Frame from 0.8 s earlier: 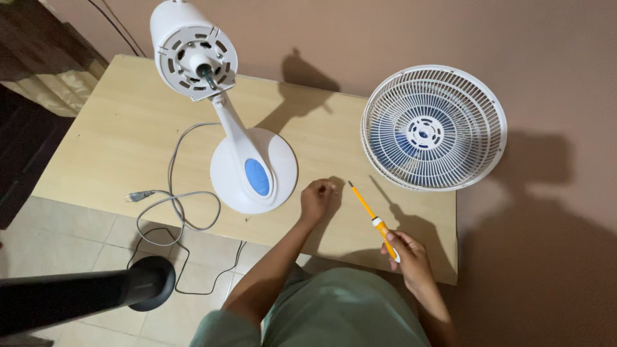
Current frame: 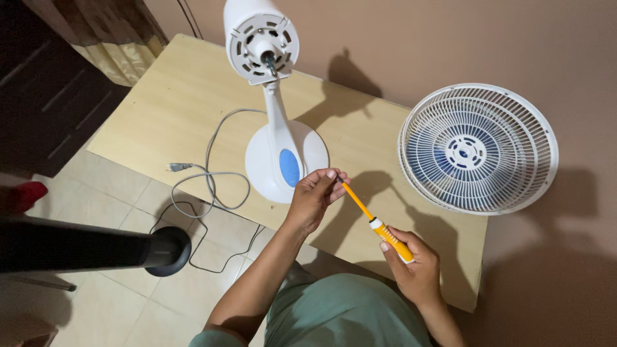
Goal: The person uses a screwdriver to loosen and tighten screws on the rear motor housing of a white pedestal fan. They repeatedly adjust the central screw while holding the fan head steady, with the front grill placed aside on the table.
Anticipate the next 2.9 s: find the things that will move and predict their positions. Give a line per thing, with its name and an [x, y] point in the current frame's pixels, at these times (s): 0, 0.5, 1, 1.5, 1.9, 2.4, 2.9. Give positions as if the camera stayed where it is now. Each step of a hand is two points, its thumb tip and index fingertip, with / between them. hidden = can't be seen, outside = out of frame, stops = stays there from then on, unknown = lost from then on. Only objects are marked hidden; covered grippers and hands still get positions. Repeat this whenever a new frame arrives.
orange and white screwdriver: [376, 223] [347, 207] [305, 143] [283, 112] [281, 109] [295, 119] [283, 115]
small metal screw: [338, 177] [311, 162] [283, 93] [278, 81] [276, 78] hidden hidden
left hand: [330, 172]/[339, 175] [302, 155]/[313, 158] [280, 98]/[290, 94] [275, 87]/[283, 84] [275, 86]/[284, 82] [287, 111]/[299, 103] [286, 106]/[290, 111]
right hand: [386, 245]/[389, 229] [365, 223]/[358, 222] [308, 167]/[318, 153] [289, 137]/[299, 120] [284, 136]/[296, 118] [316, 133]/[301, 138] [275, 152]/[289, 122]

